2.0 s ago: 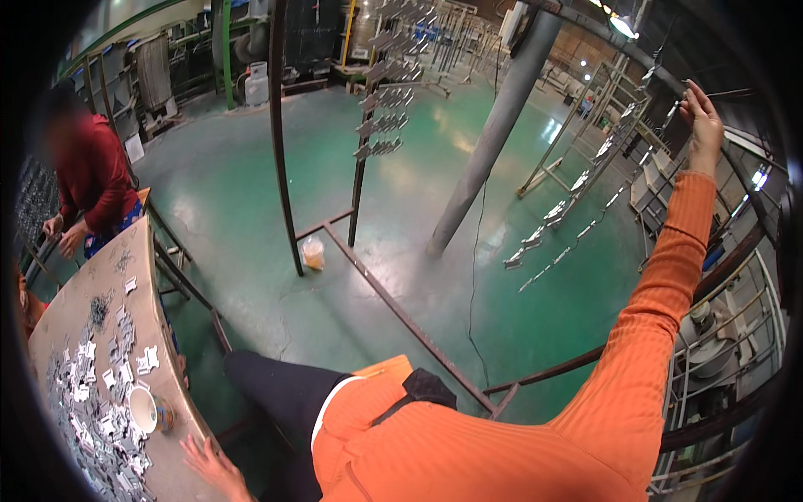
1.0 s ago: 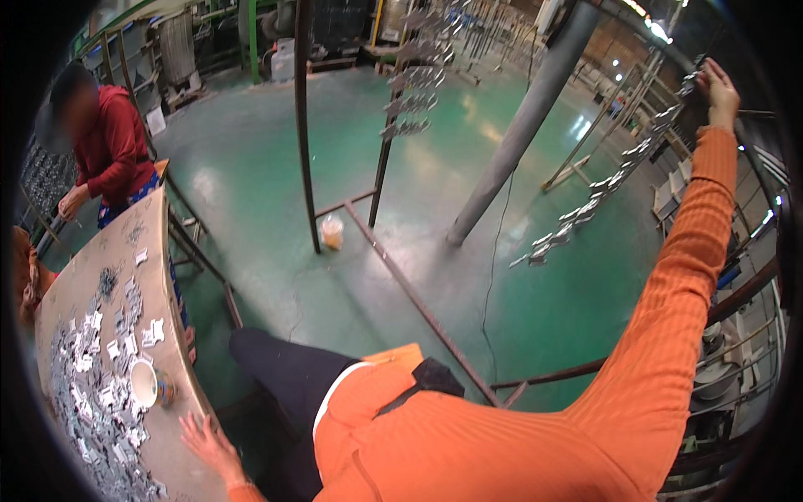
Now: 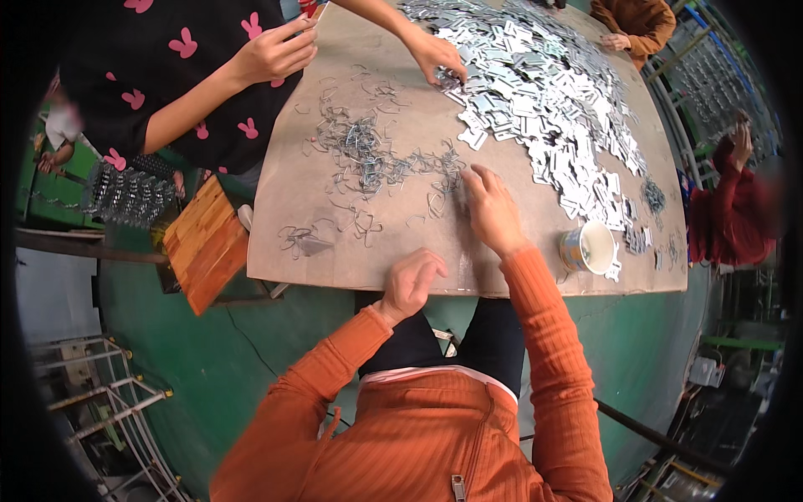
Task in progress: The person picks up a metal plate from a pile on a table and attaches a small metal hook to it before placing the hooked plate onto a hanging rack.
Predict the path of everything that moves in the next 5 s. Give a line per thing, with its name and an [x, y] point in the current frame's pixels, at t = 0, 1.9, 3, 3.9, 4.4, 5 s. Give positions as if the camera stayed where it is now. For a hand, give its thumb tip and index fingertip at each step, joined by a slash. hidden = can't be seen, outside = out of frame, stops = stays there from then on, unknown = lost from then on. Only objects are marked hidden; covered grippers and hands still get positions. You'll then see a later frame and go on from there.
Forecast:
slotted metal plate: hidden hidden [503, 181] [521, 252] [536, 251] [515, 248]
slotted metal plate: hidden hidden [489, 166] [489, 166] [493, 169] [516, 208]
small wire hook: hidden [436, 191] [510, 238] [539, 237] [552, 238] [528, 235]
left hand: [431, 260]/[436, 271] [440, 267]/[438, 276] [496, 183]/[490, 179] [513, 260]/[516, 247] [498, 173]/[500, 154] [521, 207]/[516, 192]
right hand: [473, 201]/[465, 178] [439, 185]/[440, 183] [511, 240]/[511, 237] [541, 241]/[549, 236] [552, 247]/[562, 247] [529, 243]/[539, 242]

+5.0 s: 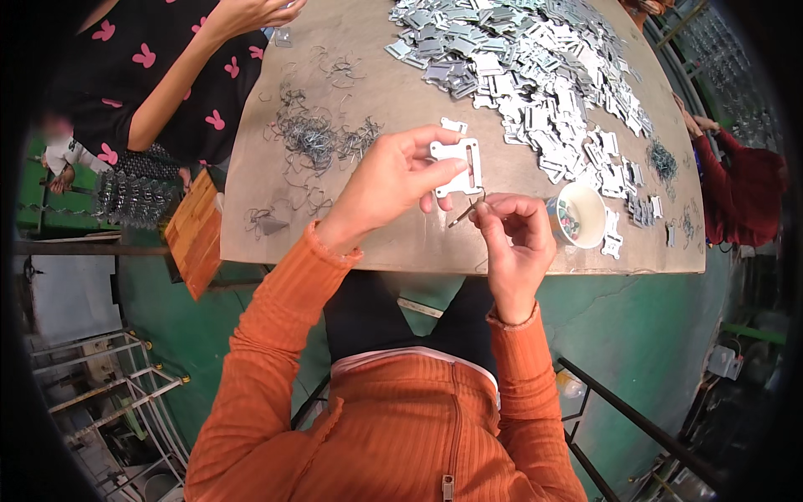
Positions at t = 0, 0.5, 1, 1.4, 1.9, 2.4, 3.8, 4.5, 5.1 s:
slotted metal plate: [463, 215] [371, 188] [297, 206] [354, 233] [406, 234] [477, 238] hidden hidden hidden
slotted metal plate: [457, 167] [351, 156] [271, 184] [352, 201] [418, 220] [507, 229] [454, 320] hidden hidden
slotted metal plate: [453, 127] [453, 127] [453, 127] [453, 127] [453, 127] [453, 127] [443, 285] [443, 304] [437, 306]
small wire hook: [479, 198] [378, 174] hidden hidden hidden hidden hidden hidden hidden
small wire hook: hidden hidden [383, 187] [401, 169] [441, 186] [538, 223] [456, 309] hidden hidden
left hand: [460, 164]/[463, 149] [351, 163]/[356, 137] [275, 190]/[274, 166] [349, 214]/[350, 198] [425, 219]/[437, 196] [468, 213]/[472, 174] [445, 284]/[448, 263] [433, 311]/[438, 299] [432, 314]/[437, 305]
right hand: [483, 208]/[494, 207] [424, 183]/[432, 178] [393, 188]/[394, 181] [406, 179]/[417, 162] [451, 210]/[473, 194] [526, 247]/[562, 247] [456, 331]/[477, 338] [476, 282]/[480, 278] [417, 181]/[418, 174]

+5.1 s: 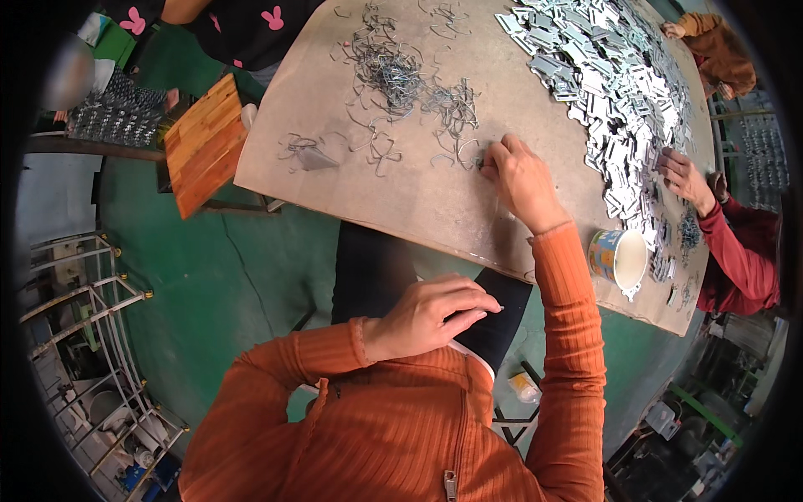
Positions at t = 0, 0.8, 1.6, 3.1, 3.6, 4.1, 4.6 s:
slotted metal plate: [492, 307] [493, 303] [488, 304] [527, 310] [522, 306] [516, 299] hidden
slotted metal plate: hidden hidden hidden hidden hidden [525, 223] [532, 280]
small wire hook: [479, 158] [527, 218] hidden hidden hidden hidden hidden
small wire hook: hidden hidden [438, 143] [535, 316] [524, 313] [516, 304] hidden
left hand: [483, 313]/[493, 306] [481, 307]/[496, 293] [484, 310]/[492, 299] [561, 164]/[561, 157] [571, 114]/[574, 91] [521, 220]/[525, 200] [527, 279]/[529, 255]
right hand: [490, 165]/[494, 158] [537, 218]/[540, 207] [441, 143]/[453, 141] [529, 326]/[545, 340] [521, 322]/[535, 333] [514, 312]/[528, 325] unknown

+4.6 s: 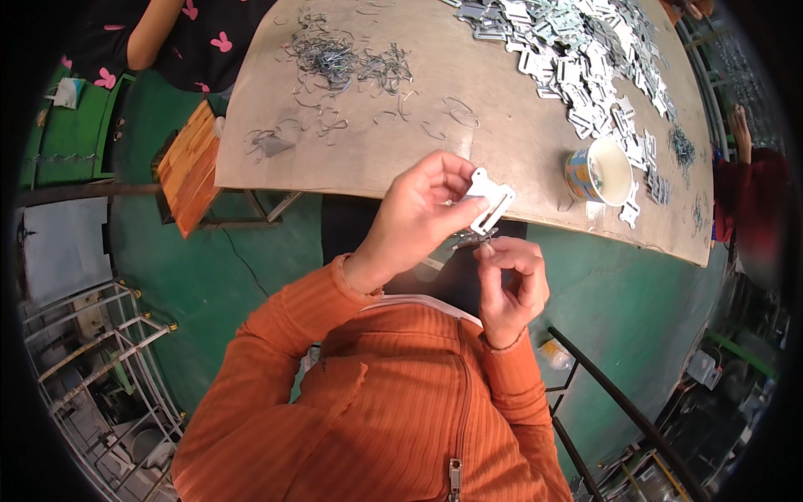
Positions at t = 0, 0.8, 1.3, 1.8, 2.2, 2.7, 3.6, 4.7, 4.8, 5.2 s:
slotted metal plate: [487, 201] [455, 230] [462, 235] [472, 240] [490, 244] [492, 242] [478, 237] hidden hidden hidden
slotted metal plate: hidden hidden hidden hidden hidden [522, 59] [489, 202] [458, 241] stops
small wire hook: hidden [407, 106] [455, 123] [497, 217] [501, 254] [492, 247] [481, 238] hidden hidden hidden
small wire hook: hidden hidden hidden hidden hidden hidden hidden [376, 88] [379, 88] [449, 105]
left hand: [481, 201]/[477, 176] [459, 237]/[451, 217] [457, 242]/[452, 230] [464, 246]/[458, 235] [488, 125]/[487, 126] [524, 75]/[519, 63] [481, 206]/[468, 190] [458, 251]/[453, 234] [457, 251]/[452, 234] [455, 243]/[450, 231]

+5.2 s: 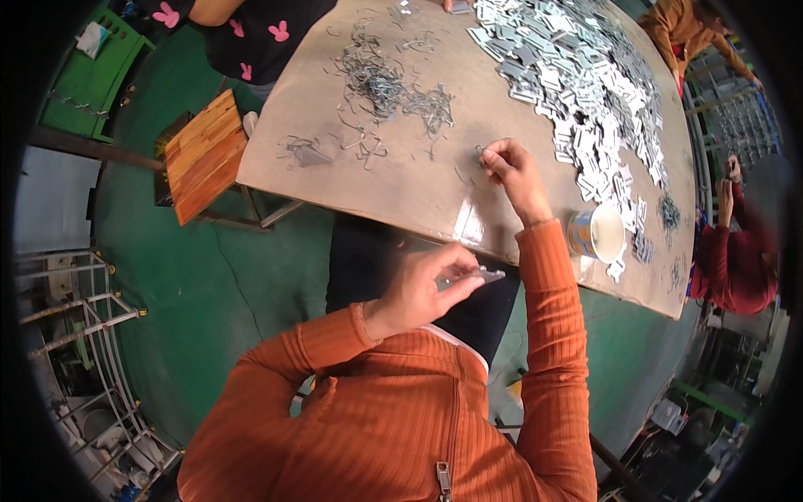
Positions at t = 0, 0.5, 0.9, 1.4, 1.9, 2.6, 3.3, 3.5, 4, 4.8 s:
slotted metal plate: [479, 276] [484, 268] [506, 271] [507, 286] [488, 292] [484, 282] hidden hidden hidden hidden
slotted metal plate: hidden hidden hidden [538, 80] [510, 142] [486, 233] [495, 262] [487, 281] [484, 284] [487, 290]
small wire hook: [479, 154] [502, 253] [511, 284] hidden hidden [495, 280] hidden hidden hidden hidden
left hand: [475, 280]/[473, 269] [482, 275]/[480, 266] [485, 231]/[491, 229] [537, 110]/[538, 97] [502, 125]/[502, 136] [505, 235]/[511, 220] [493, 274]/[500, 252] [488, 289]/[486, 276] [484, 289]/[482, 282] [484, 296]/[485, 285]
right hand: [484, 154]/[485, 155] [513, 257]/[527, 252] [521, 282]/[533, 291] [510, 295]/[515, 309] [499, 286]/[508, 296] [499, 289]/[513, 300] [522, 266]/[527, 262] [474, 157]/[478, 153] [461, 122]/[462, 118] [450, 110]/[449, 106]

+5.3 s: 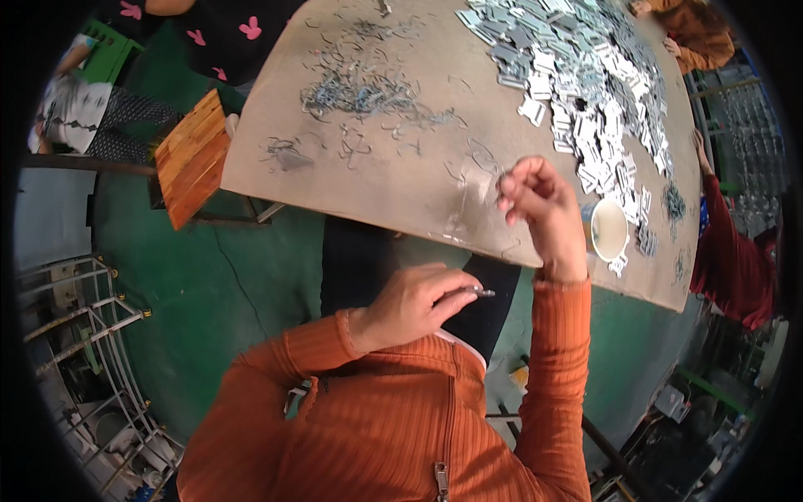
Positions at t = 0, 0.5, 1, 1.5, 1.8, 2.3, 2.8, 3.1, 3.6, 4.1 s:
slotted metal plate: [478, 292] [486, 296] [499, 294] [501, 290] [504, 290] [491, 295] hidden hidden hidden hidden
slotted metal plate: hidden hidden hidden [547, 127] [518, 214] [498, 268] [486, 294] [478, 291] [482, 286] [491, 274]
small wire hook: [501, 181] [505, 278] [501, 305] [500, 298] [502, 296] [489, 294] hidden hidden hidden hidden
small wire hook: hidden hidden hidden hidden hidden hidden [487, 161] [479, 158] [474, 148] [535, 263]
left hand: [468, 296]/[473, 289] [476, 302]/[481, 288] [524, 155]/[518, 141] [545, 138]/[539, 114] [513, 225]/[504, 223] [489, 278]/[484, 278] [467, 297]/[479, 288] [461, 297]/[471, 286] [465, 293]/[473, 283] [481, 280]/[481, 272]
right hand: [507, 180]/[513, 173] [509, 288]/[525, 281] [498, 315]/[517, 326] [496, 308]/[513, 317] [499, 304]/[516, 315] [487, 305]/[502, 317] [513, 191]/[516, 190] [483, 167]/[491, 166] [481, 150]/[481, 154] [530, 273]/[551, 263]

